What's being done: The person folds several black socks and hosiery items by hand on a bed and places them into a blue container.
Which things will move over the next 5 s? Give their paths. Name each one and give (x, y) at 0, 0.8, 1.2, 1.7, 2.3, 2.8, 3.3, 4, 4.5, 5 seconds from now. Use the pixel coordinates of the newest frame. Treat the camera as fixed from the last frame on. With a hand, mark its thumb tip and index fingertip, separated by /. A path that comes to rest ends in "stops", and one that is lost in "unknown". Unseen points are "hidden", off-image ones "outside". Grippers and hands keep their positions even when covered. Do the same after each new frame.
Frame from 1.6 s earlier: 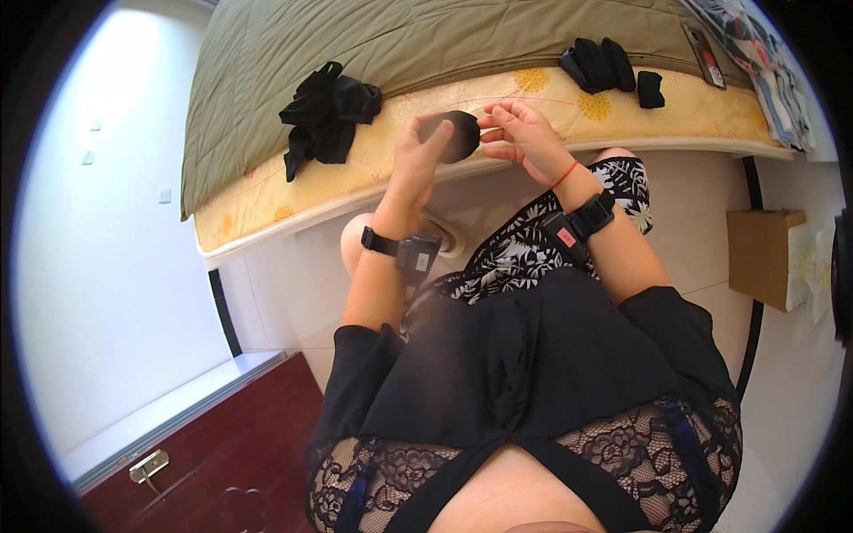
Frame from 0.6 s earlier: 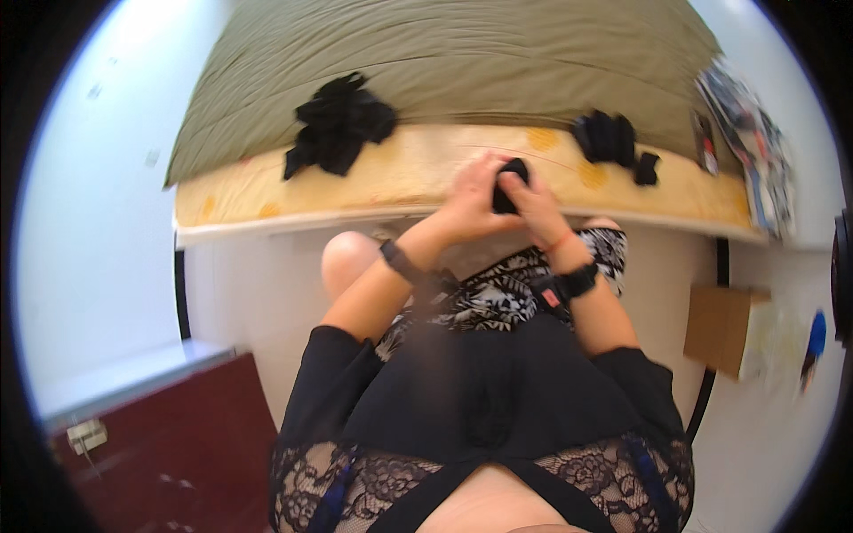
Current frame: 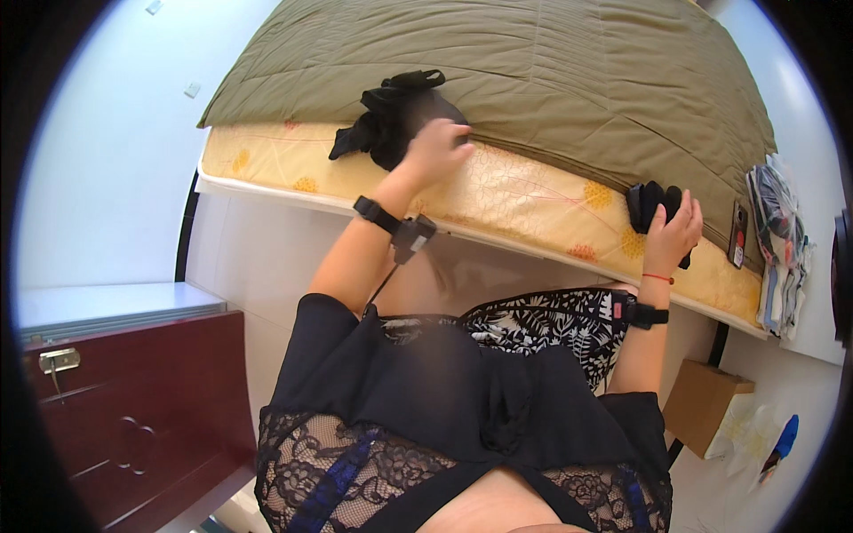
long black sleeve-like sock: (429, 120) (533, 177) (565, 187) (558, 192) (495, 177) (527, 184) (534, 187) (508, 177) (483, 162) (478, 161)
long black sleeve-like sock: (393, 137) (410, 114) (525, 195) (510, 198) (497, 191) (527, 194) (532, 196) (505, 188) (475, 169) (474, 168)
left hand: (472, 153)/(468, 133) (427, 140)/(418, 130) (488, 160)/(477, 138) (467, 166)/(454, 131) (431, 143)/(429, 130) (462, 145)/(449, 147) (482, 155)/(468, 145) (435, 148)/(429, 125) (536, 224)/(538, 206) (530, 210)/(520, 202)
right hand: (661, 204)/(684, 189) (587, 196)/(589, 199) (607, 212)/(615, 208) (607, 207)/(623, 201) (570, 208)/(578, 217) (595, 208)/(603, 203) (587, 207)/(600, 207) (582, 201)/(590, 196) (539, 202)/(556, 187) (541, 212)/(548, 177)

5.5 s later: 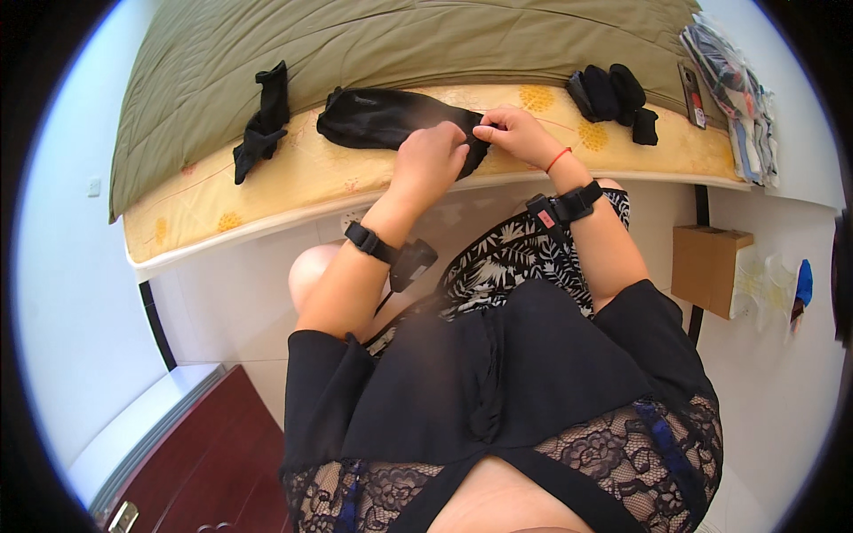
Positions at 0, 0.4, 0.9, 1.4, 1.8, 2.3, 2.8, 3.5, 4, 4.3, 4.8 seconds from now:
long black sleeve-like sock: (400, 116) (408, 116) (392, 114) (381, 111) (434, 110) (429, 111) (443, 112) (439, 110) (451, 126) (449, 127) (445, 134)
long black sleeve-like sock: (399, 123) (406, 122) (392, 121) (375, 118) (429, 116) (425, 115) (441, 115) (437, 113) (450, 132) (447, 130) (445, 137)
left hand: (464, 146)/(458, 145) (479, 160)/(474, 146) (466, 151)/(462, 140) (445, 135)/(438, 131) (471, 159)/(464, 151) (454, 148)/(455, 148) (462, 162)/(451, 150) (454, 154)/(445, 145) (449, 140)/(432, 133) (448, 158)/(436, 147) (442, 134)/(431, 113)
right hand: (475, 132)/(479, 130) (479, 126)/(481, 113) (468, 123)/(480, 122) (461, 132)/(457, 119) (489, 142)/(493, 130) (474, 133)/(481, 120) (483, 147)/(484, 136) (471, 140)/(470, 124) (465, 138)/(467, 123) (459, 149)/(469, 135) (445, 124)/(459, 118)

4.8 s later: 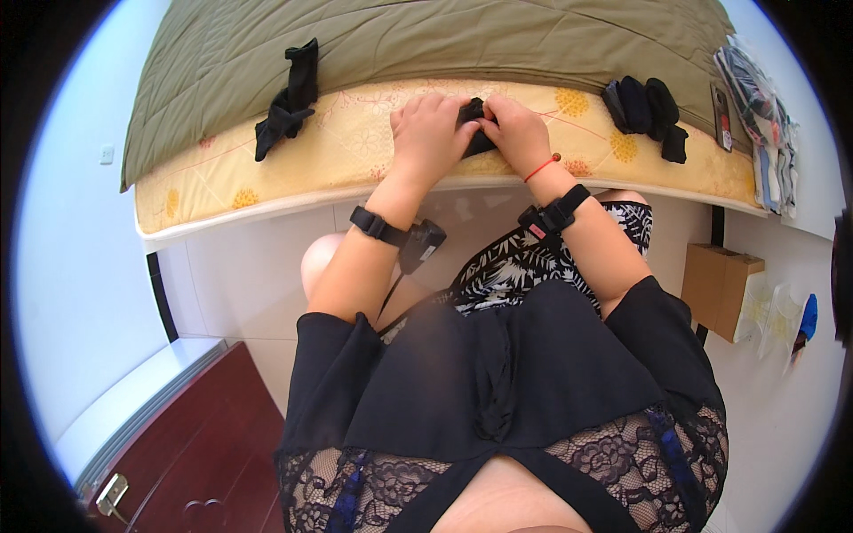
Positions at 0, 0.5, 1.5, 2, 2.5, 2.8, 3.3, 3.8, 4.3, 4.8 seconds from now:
long black sleeve-like sock: (475, 129) (481, 127) (483, 129) (473, 132) (488, 145) (504, 133) (514, 112) (500, 141) (499, 135) (603, 87)
long black sleeve-like sock: (476, 133) (482, 131) (483, 129) (473, 132) (488, 145) (504, 133) (514, 112) (500, 141) (499, 135) (603, 87)
left hand: (473, 130)/(465, 107) (469, 140)/(460, 124) (462, 144)/(471, 119) (455, 135)/(457, 123) (475, 153)/(463, 137) (482, 144)/(469, 135) (463, 103)/(449, 90) (488, 139)/(477, 126) (481, 147)/(479, 133) (485, 153)/(485, 138)
right hand: (477, 120)/(491, 115) (489, 139)/(492, 124) (485, 143)/(476, 115) (486, 138)/(488, 126) (498, 158)/(505, 144) (521, 137)/(530, 129) (520, 126)/(535, 123) (505, 143)/(499, 138) (527, 137)/(521, 114) (587, 106)/(603, 69)

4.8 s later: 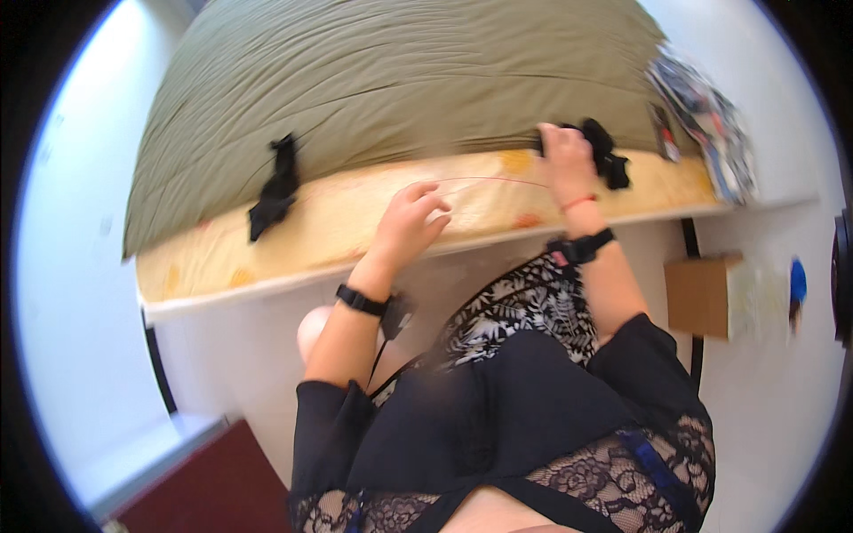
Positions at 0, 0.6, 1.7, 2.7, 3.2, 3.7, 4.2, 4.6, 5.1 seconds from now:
long black sleeve-like sock: (546, 140) (545, 160) stops
long black sleeve-like sock: (546, 140) (545, 160) stops
black glove: (284, 164) (284, 164) (284, 164) (483, 195) (483, 190) (464, 200) (458, 192) (447, 196) (438, 201)
black glove: (269, 211) (269, 211) (269, 211) (269, 211) (269, 211) (269, 211) (269, 211) (269, 211) (298, 209)
left hand: (446, 221)/(445, 207) (203, 469)/(132, 408) (152, 306)/(114, 259) (390, 193)/(401, 184) (485, 204)/(478, 201) (424, 181)/(422, 181) (436, 212)/(433, 199) (433, 218)/(435, 214) (326, 211)/(332, 189)
right hand: (535, 161)/(544, 123) (558, 201)/(555, 177) (546, 246)/(538, 217) (506, 172)/(504, 168) (509, 166)/(495, 164) (506, 175)/(500, 156) (482, 181)/(479, 167) (468, 191)/(462, 175) (445, 229)/(438, 185)

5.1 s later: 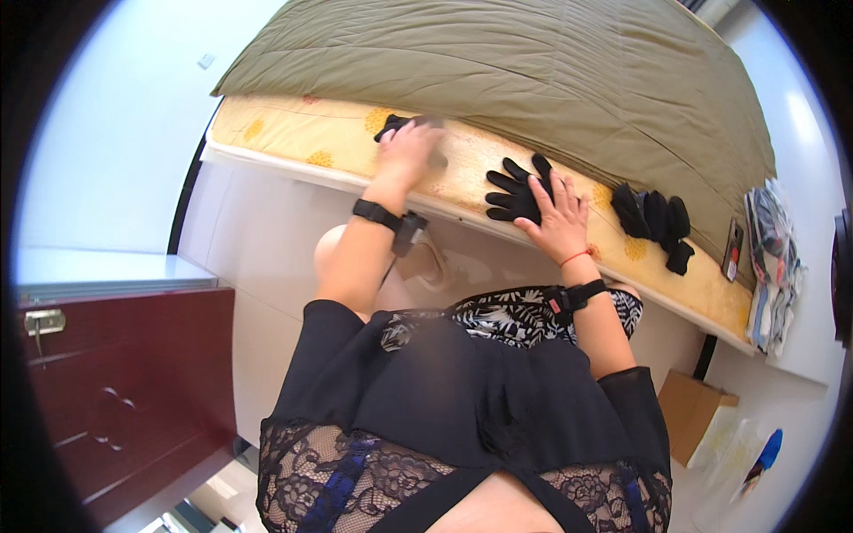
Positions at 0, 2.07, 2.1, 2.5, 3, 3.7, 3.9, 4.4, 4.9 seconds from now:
black glove: (525, 193) (560, 215) (558, 212) (558, 201) (565, 203) (562, 219) (581, 197) (530, 181) (547, 174)
black glove: (407, 131) (538, 202) (537, 200) (537, 197) (542, 196) (538, 223) (558, 205) (517, 185) (532, 176)
left hand: (426, 147)/(441, 133) (519, 189)/(514, 190) (520, 188)/(513, 187) (519, 185)/(527, 173) (511, 216)/(517, 194) (528, 203)/(545, 191) (550, 191)/(543, 188) (481, 189)/(505, 171) (483, 188)/(509, 169)
right hand: (517, 220)/(531, 180) (559, 215)/(556, 205) (563, 210)/(561, 201) (560, 201)/(568, 191) (564, 204)/(574, 196) (555, 218)/(566, 204) (584, 191)/(592, 169) (530, 197)/(543, 185) (553, 183)/(565, 164)

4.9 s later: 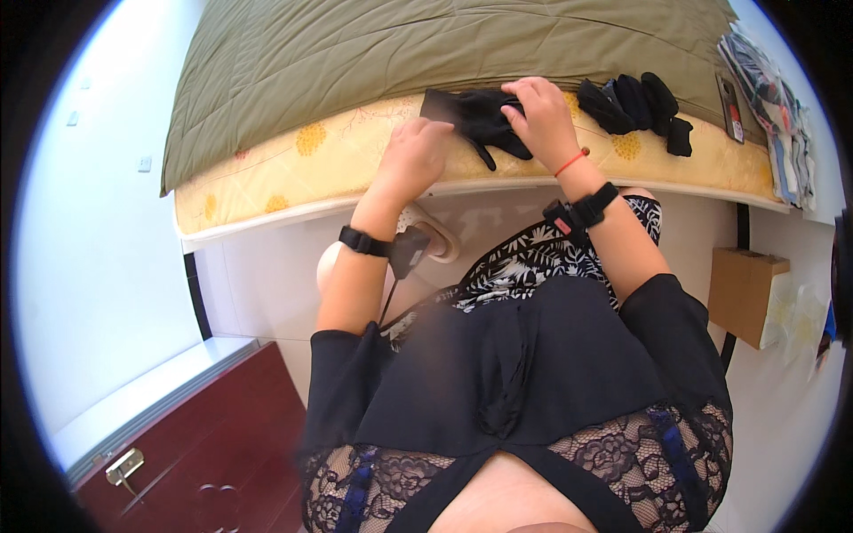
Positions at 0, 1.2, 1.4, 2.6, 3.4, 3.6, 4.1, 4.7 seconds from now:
black glove: (480, 117) (481, 113) (482, 118) (487, 130) (467, 128) (476, 133) (462, 119) (458, 120)
black glove: (480, 117) (481, 113) (482, 118) (487, 130) (467, 128) (476, 133) (462, 119) (458, 120)
left hand: (437, 153)/(454, 122) (481, 154)/(484, 143) (479, 142)/(479, 134) (492, 149)/(485, 140) (497, 146)/(498, 130) (493, 147)/(496, 139) (488, 155)/(488, 140) (483, 156)/(480, 142)
right hand: (506, 114)/(508, 89) (490, 163)/(497, 145) (501, 159)/(505, 143) (511, 144)/(522, 119) (512, 142)/(506, 129) (522, 157)/(515, 124) (502, 142)/(498, 120) (496, 148)/(489, 135)

